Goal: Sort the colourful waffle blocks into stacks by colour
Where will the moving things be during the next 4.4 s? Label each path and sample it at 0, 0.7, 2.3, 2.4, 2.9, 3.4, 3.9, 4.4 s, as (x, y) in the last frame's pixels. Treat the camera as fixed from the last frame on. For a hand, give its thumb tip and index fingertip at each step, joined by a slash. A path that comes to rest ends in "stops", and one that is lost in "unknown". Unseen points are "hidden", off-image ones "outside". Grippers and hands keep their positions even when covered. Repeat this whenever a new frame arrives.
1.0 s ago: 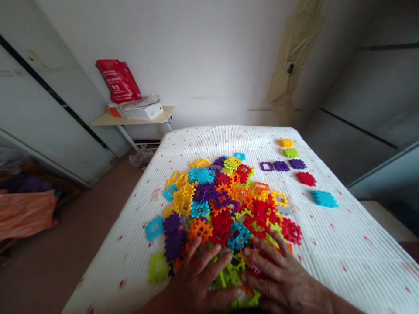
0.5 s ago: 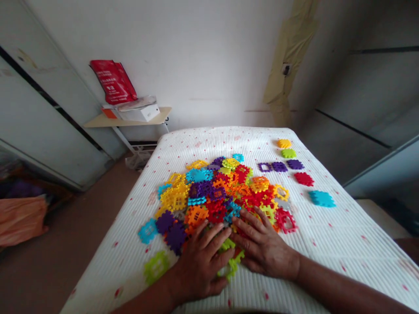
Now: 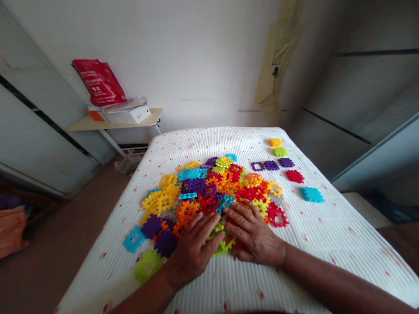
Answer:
light blue waffle block: (194, 173) (194, 173) (194, 173) (194, 173) (194, 173) (198, 172) (203, 168) (219, 191)
left hand: (213, 242)/(224, 235) (149, 222)/(152, 204) (138, 212)/(138, 210) (155, 203)/(154, 201) (189, 172)/(192, 168) (192, 175)/(190, 173) (197, 168)/(191, 166) (213, 192)/(203, 181)
right hand: (234, 251)/(224, 226) (270, 200)/(272, 183) (271, 181)/(263, 175) (269, 179)/(261, 173) (266, 179)/(262, 178) (266, 179)/(261, 179) (263, 180)/(262, 172) (242, 205)/(240, 183)

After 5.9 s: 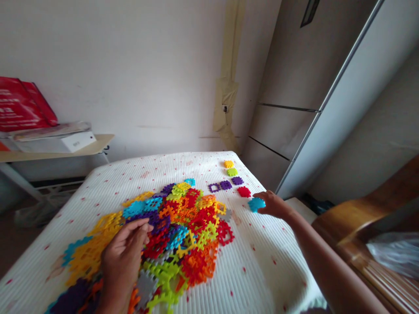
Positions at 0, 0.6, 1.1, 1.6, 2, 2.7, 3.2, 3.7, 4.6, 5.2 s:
purple waffle block: hidden hidden hidden (145, 218) (144, 219) (145, 219) (146, 219) (162, 228) (225, 185) (222, 184)
left hand: (147, 226)/(147, 220) (159, 230)/(162, 227) (172, 242)/(176, 233) (157, 230)/(168, 223) (150, 229)/(157, 220) (141, 226)/(137, 221) (141, 232)/(133, 219) (163, 234)/(150, 214) (156, 233)/(153, 219) (144, 232)/(142, 219)
right hand: (261, 210)/(252, 198) (247, 207)/(239, 195) (201, 212)/(200, 216) (206, 212)/(203, 215) (205, 213)/(203, 216) (205, 214)/(204, 216) (205, 214)/(201, 213) (177, 243)/(169, 219) (228, 191)/(222, 183) (226, 189)/(221, 184)

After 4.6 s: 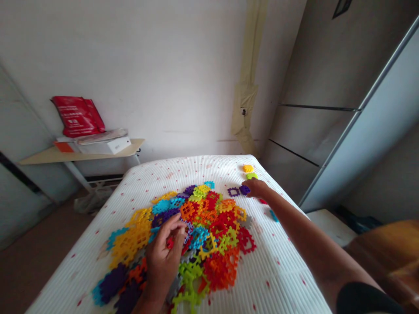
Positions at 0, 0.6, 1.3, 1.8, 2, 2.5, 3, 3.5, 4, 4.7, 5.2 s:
lime green waffle block: (202, 190) (202, 190) (202, 190) (194, 193) (196, 193) (200, 199) (236, 174) (250, 175) stops
left hand: (182, 231)/(179, 217) (172, 228)/(170, 217) (199, 198)/(188, 202) (188, 196)/(189, 201) (190, 197)/(189, 201) (197, 208)/(196, 210) (198, 218)/(198, 217) (198, 222)/(198, 221) stops
right hand: (248, 196)/(241, 187) (246, 194)/(240, 188) (228, 196)/(222, 187) (225, 200)/(219, 192) (217, 198)/(212, 188) (199, 210)/(197, 191) (238, 183)/(231, 170) (256, 179)/(248, 171) unknown

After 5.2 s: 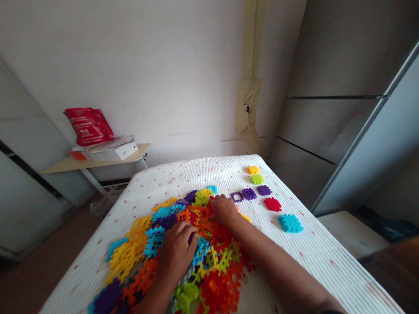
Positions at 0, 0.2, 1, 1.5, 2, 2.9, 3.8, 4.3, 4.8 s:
red waffle block: (211, 208) (210, 209) (269, 192) (272, 201) stops
lime green waffle block: (202, 198) (202, 198) (202, 198) (202, 198) (202, 198) (201, 198) (202, 195) (200, 210) (218, 199)
left hand: (194, 233)/(197, 232) (195, 233)/(197, 233) (195, 234)/(197, 232) (195, 233)/(197, 232) (194, 234)/(197, 233) (196, 200)/(195, 198) (193, 202)/(197, 203) (195, 216)/(195, 213) (198, 221)/(200, 217)
right hand: (210, 218)/(213, 207) (208, 219)/(211, 207) (275, 198)/(264, 188) (281, 206)/(268, 197) (280, 206)/(266, 195) (237, 217)/(238, 222) (238, 218)/(238, 221) (219, 220)/(215, 203) (221, 206)/(215, 187)

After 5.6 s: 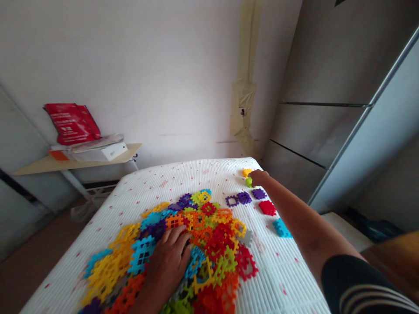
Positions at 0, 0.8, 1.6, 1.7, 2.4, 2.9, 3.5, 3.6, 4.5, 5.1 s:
lime green waffle block: (198, 198) (198, 197) (196, 201) (194, 204) (211, 237) (251, 179) stops
left hand: (188, 244)/(193, 238) (192, 198)/(197, 190) (190, 201)/(191, 201) (190, 204)/(190, 204) (207, 232)/(202, 218) (199, 267)/(203, 254) (198, 267)/(204, 253) (198, 266)/(205, 254) (193, 267)/(200, 258) (102, 261)/(113, 251)
right hand: (254, 188)/(249, 179) (229, 221)/(231, 226) (225, 230)/(227, 234) (225, 229)/(226, 232) (213, 251)/(205, 227) (255, 184)/(248, 174) (255, 185)/(248, 179) (255, 186)/(248, 179) (236, 233)/(233, 234) (235, 230)/(233, 229)

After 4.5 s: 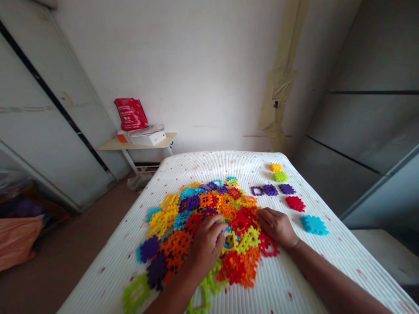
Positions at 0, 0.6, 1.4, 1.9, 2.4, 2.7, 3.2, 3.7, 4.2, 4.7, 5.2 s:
left hand: (223, 231)/(229, 227) (163, 210)/(168, 205) unknown

